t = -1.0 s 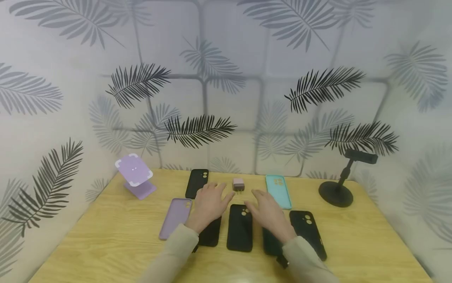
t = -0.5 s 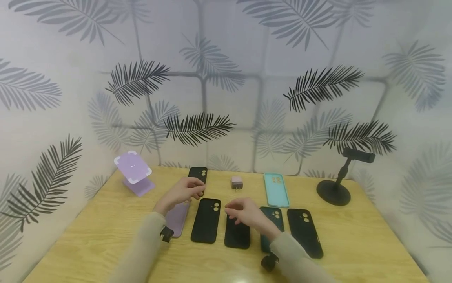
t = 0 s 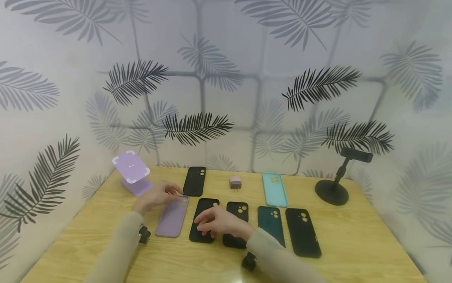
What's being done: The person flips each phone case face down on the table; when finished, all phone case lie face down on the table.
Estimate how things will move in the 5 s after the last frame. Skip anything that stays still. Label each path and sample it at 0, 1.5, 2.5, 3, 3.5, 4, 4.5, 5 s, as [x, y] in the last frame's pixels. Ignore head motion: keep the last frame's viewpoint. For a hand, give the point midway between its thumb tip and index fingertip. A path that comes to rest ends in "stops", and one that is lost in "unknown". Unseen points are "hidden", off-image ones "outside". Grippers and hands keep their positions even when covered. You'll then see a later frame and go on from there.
right hand: [200, 218] [182, 217] [183, 207] [188, 201] [187, 205] [186, 213] [188, 210] [197, 195]

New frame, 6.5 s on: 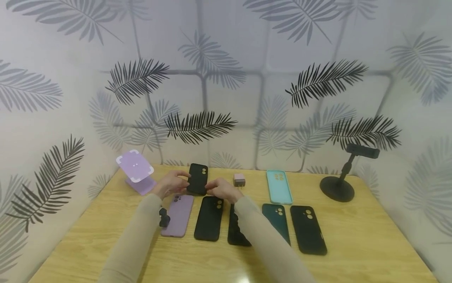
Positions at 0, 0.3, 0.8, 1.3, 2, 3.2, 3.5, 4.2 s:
left hand: [194, 176] [199, 170] [206, 174] [203, 179] [197, 181] [204, 185] [207, 194] [210, 198]
right hand: [209, 186] [206, 182] [206, 173] [211, 175] [213, 180] [218, 186] [221, 196] [221, 203]

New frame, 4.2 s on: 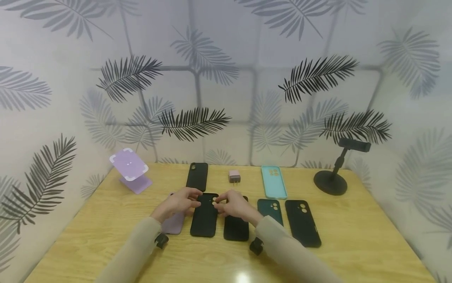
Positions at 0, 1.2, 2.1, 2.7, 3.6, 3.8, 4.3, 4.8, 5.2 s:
left hand: [205, 194] [209, 185] [210, 192] [205, 197] [206, 193] [211, 193] [224, 199] [232, 204] [229, 199]
right hand: [217, 199] [208, 194] [213, 192] [219, 194] [222, 198] [228, 199] [246, 203] stops

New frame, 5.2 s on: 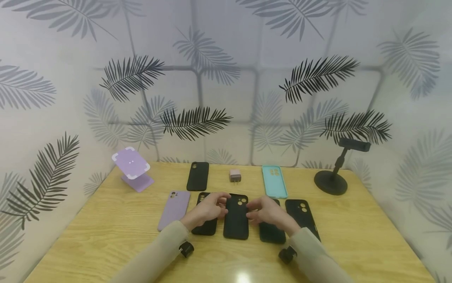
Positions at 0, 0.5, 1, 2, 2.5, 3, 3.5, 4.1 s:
left hand: [230, 198] [231, 190] [236, 189] [236, 200] [233, 201] [232, 200] [242, 197] [260, 208]
right hand: [246, 206] [240, 202] [238, 196] [248, 196] [249, 202] [251, 203] [273, 201] [276, 209]

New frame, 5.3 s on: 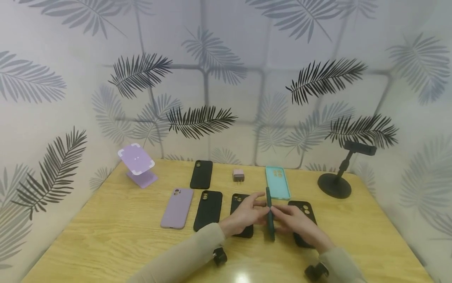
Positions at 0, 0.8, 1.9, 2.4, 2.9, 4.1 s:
left hand: [265, 196] [269, 207] [264, 204] [266, 188] [265, 182] [273, 175]
right hand: [267, 202] [278, 198] [281, 209] [284, 190] [286, 188] [277, 178]

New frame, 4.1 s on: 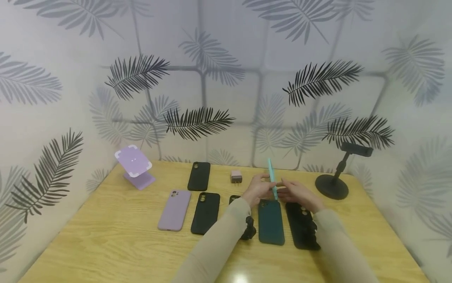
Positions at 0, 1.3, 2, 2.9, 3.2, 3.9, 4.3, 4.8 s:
left hand: [271, 176] [267, 183] [265, 184] [279, 194] [287, 205] [291, 207] [292, 203] [295, 204]
right hand: [275, 179] [281, 181] [285, 185] [301, 199] [301, 204] [301, 210] [300, 206] [296, 204]

